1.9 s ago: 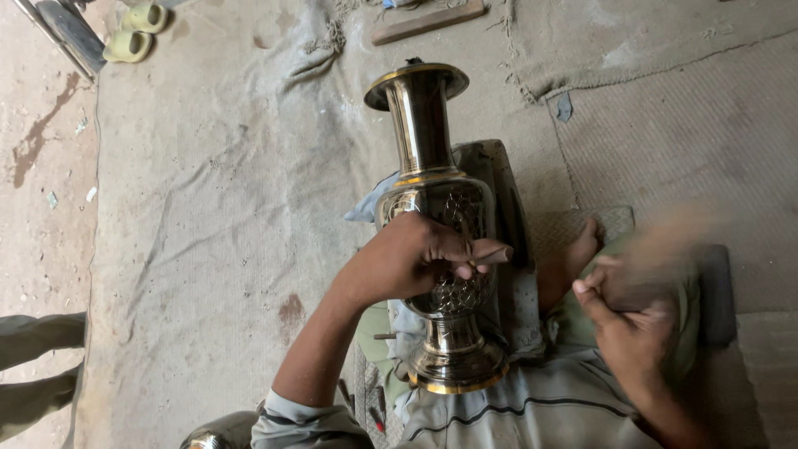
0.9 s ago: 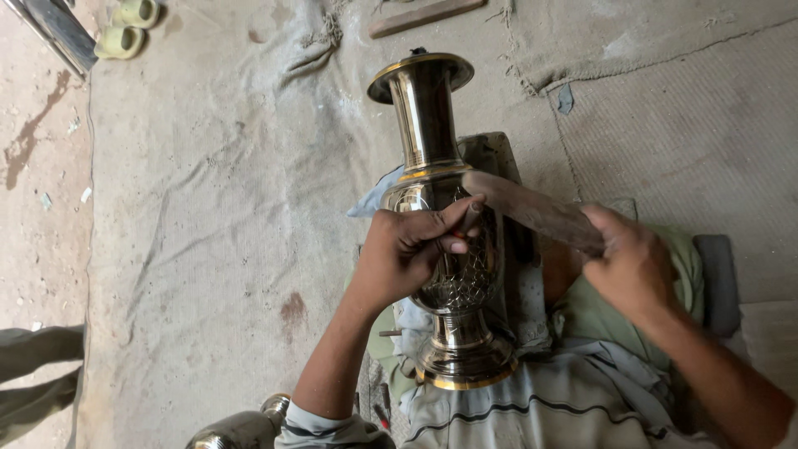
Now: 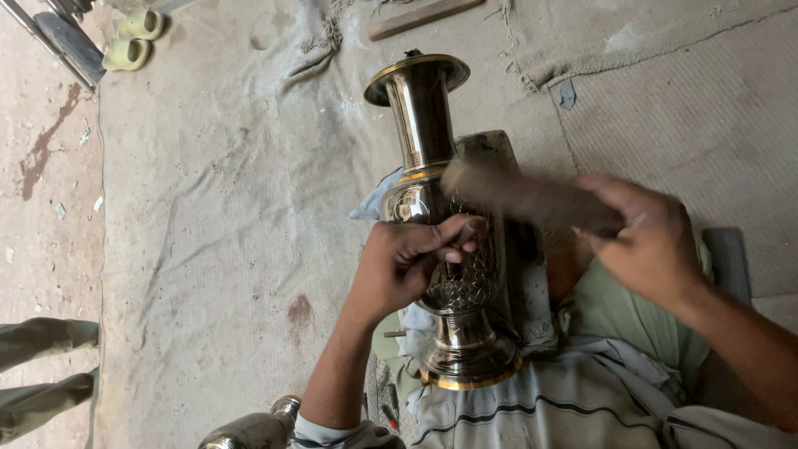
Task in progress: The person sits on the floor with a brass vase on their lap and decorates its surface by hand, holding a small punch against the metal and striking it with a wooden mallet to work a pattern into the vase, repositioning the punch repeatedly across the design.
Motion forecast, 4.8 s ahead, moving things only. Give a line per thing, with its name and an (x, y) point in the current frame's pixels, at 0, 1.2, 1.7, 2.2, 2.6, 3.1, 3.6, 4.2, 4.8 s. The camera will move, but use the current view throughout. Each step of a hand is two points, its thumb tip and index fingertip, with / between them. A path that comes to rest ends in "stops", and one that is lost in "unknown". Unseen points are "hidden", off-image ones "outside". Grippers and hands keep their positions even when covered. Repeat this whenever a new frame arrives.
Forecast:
flat wooden mallet stick: (555, 206) (492, 89) (490, 127) (655, 158) (659, 180) (609, 191) (627, 183) (494, 113) (502, 148)
small metal punch with red band: (464, 237) (408, 222) (423, 217) (488, 218) (478, 228) (488, 221) (474, 218) (414, 226) (415, 244)
left hand: (451, 244)/(466, 219) (431, 232)/(392, 202) (436, 235)/(418, 202) (464, 240)/(490, 210) (458, 245)/(482, 215) (463, 240)/(487, 222) (454, 238)/(479, 208) (424, 235)/(411, 206) (427, 252)/(404, 221)
right hand: (579, 223)/(580, 198) (542, 115)/(511, 81) (583, 141)/(525, 129) (611, 212)/(614, 172) (612, 234)/(610, 217) (581, 242)/(594, 208) (601, 228)/(596, 200) (554, 139)/(532, 119) (554, 140)/(501, 123)

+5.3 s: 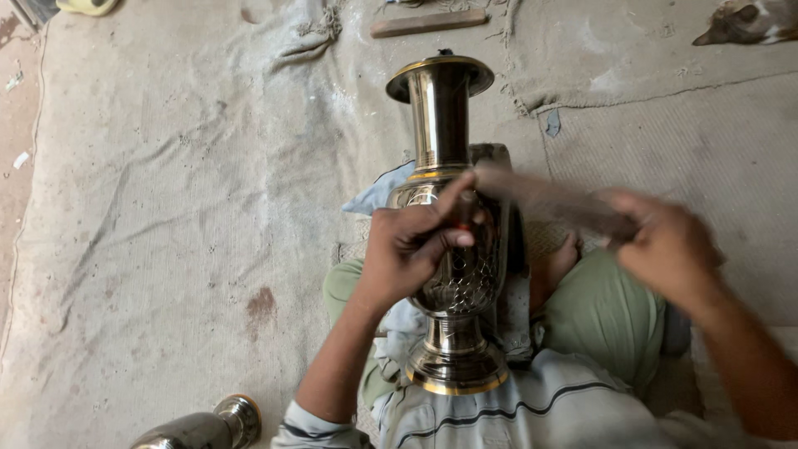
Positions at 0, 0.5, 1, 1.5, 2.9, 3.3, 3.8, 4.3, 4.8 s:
flat wooden mallet stick: (574, 208) (621, 212) (562, 215) (509, 137) (558, 147) (557, 103) (645, 116) (666, 191) (569, 297)
small metal punch with red band: (464, 210) (494, 234) (472, 228) (431, 228) (445, 237) (444, 230) (479, 219) (516, 235) (520, 270)
left hand: (461, 237)/(469, 182) (471, 246)/(514, 222) (464, 239)/(490, 209) (440, 243)/(436, 206) (451, 246)/(437, 213) (455, 240)/(446, 206) (462, 243)/(488, 193) (474, 259)/(526, 221) (478, 266)/(541, 261)
right hand: (591, 238)/(594, 209) (566, 250)/(581, 226) (582, 230)/(593, 204) (568, 168)/(545, 158) (617, 150)/(559, 128) (614, 146)/(582, 114) (622, 178)/(612, 136) (595, 244)/(603, 226) (568, 291)/(584, 277)

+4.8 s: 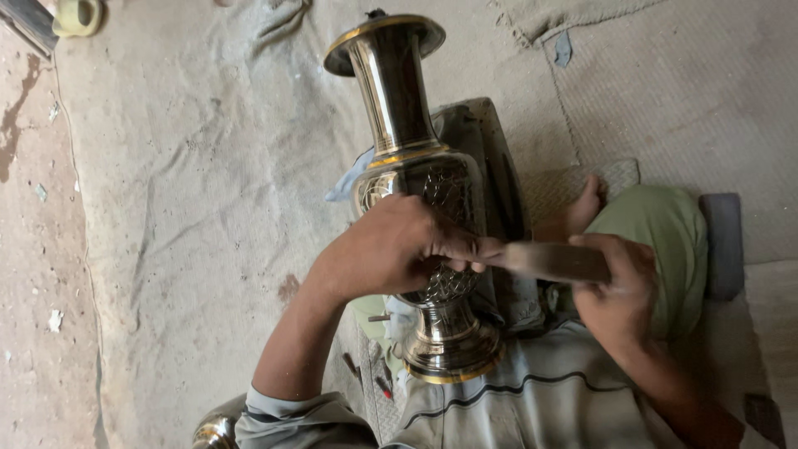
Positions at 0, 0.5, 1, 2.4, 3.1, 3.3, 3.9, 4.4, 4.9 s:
flat wooden mallet stick: (567, 263) (576, 228) (550, 255) (527, 46) (536, 98) (557, 126) (554, 193) (550, 83) (524, 105)
small metal punch with red band: (484, 257) (481, 231) (312, 154) (416, 125) (442, 127) (460, 130) (465, 160) (438, 127) (409, 135)
left hand: (441, 257)/(503, 246) (441, 248)/(476, 232) (344, 170)/(330, 130) (422, 156)/(425, 110) (442, 157)/(455, 119) (448, 160)/(469, 130) (449, 174)/(484, 156) (432, 154)/(449, 116) (423, 158)/(418, 121)
right hand: (566, 257)/(583, 240) (569, 245)/(581, 229) (556, 262)/(567, 239) (539, 124)/(520, 102) (542, 145)/(537, 108) (552, 158)/(555, 127) (563, 195)/(580, 171) (550, 145)/(547, 120) (568, 125)/(547, 105)

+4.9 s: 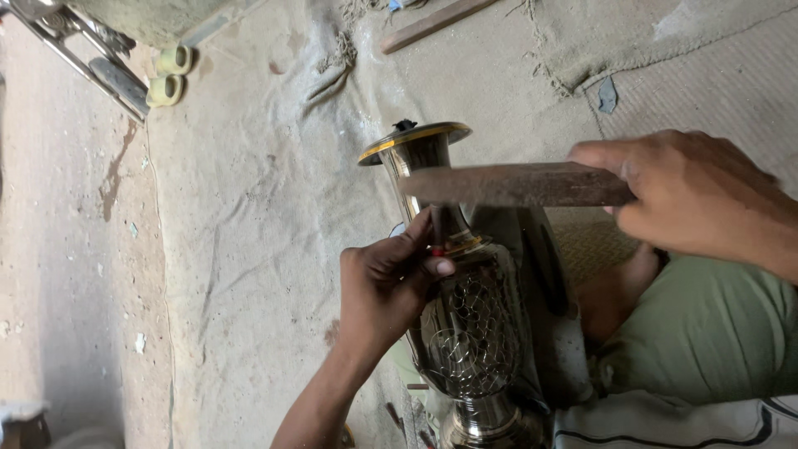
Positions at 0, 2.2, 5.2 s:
flat wooden mallet stick: (561, 186) outside outside
small metal punch with red band: (438, 237) (347, 367) (358, 347)
left hand: (452, 260)/(446, 223) (360, 379)/(340, 345) (371, 362)/(355, 333)
right hand: (610, 210)/(586, 187) outside unknown

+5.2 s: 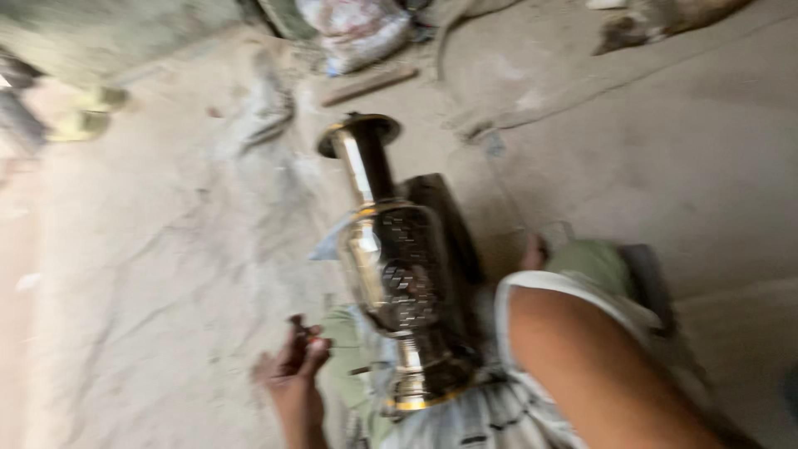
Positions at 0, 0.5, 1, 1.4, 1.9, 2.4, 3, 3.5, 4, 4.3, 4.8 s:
flat wooden mallet stick: (554, 363) (554, 363) (554, 363) (554, 363) (539, 314) (544, 264) (492, 203) (555, 251) (514, 229) (497, 220) (492, 165)
small metal punch with red band: (303, 331) (314, 327) (309, 331) (306, 306) (364, 183) (416, 194) (421, 199) (431, 222) (416, 200) (418, 206) (398, 197)
left hand: (317, 342)/(299, 319) (328, 336)/(308, 312) (324, 338)/(305, 315) (321, 318)/(306, 292) (376, 201)/(366, 163) (411, 215)/(421, 184) (416, 219)/(431, 185) (411, 231)/(445, 212) (412, 221)/(431, 195) (412, 227)/(429, 198) (400, 217)/(409, 186)

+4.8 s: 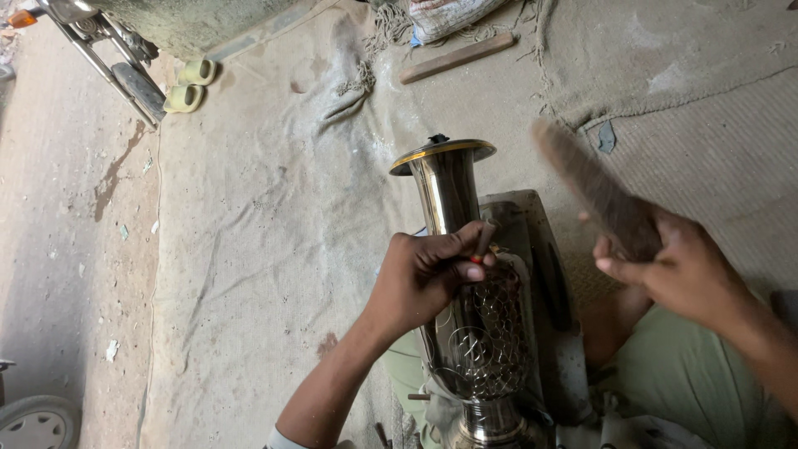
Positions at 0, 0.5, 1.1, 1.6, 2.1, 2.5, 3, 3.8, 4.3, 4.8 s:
flat wooden mallet stick: (608, 206) (592, 180) (606, 211) (643, 194) (622, 313) (738, 346) (634, 291) (626, 201) (569, 212) (564, 216)
small metal punch with red band: (480, 247) (463, 250) (485, 250) (502, 265) (518, 294) (518, 307) (493, 260) (482, 254) (463, 253) (442, 269)
left hand: (480, 271)/(495, 237) (470, 270)/(468, 238) (487, 272)/(491, 245) (492, 282)/(514, 250) (497, 302)/(538, 287) (498, 317)/(539, 306) (492, 290)/(513, 243) (479, 275)/(491, 243) (466, 271)/(466, 236) (448, 284)/(438, 248)
right hand: (604, 261)/(604, 228) (611, 208)/(583, 181) (639, 234)/(610, 194) (618, 267)/(607, 224) (629, 313)/(644, 290) (635, 323)/(662, 323) (619, 326)/(629, 305) (616, 251)/(622, 211) (610, 220)/(590, 188) (628, 201)/(564, 157)

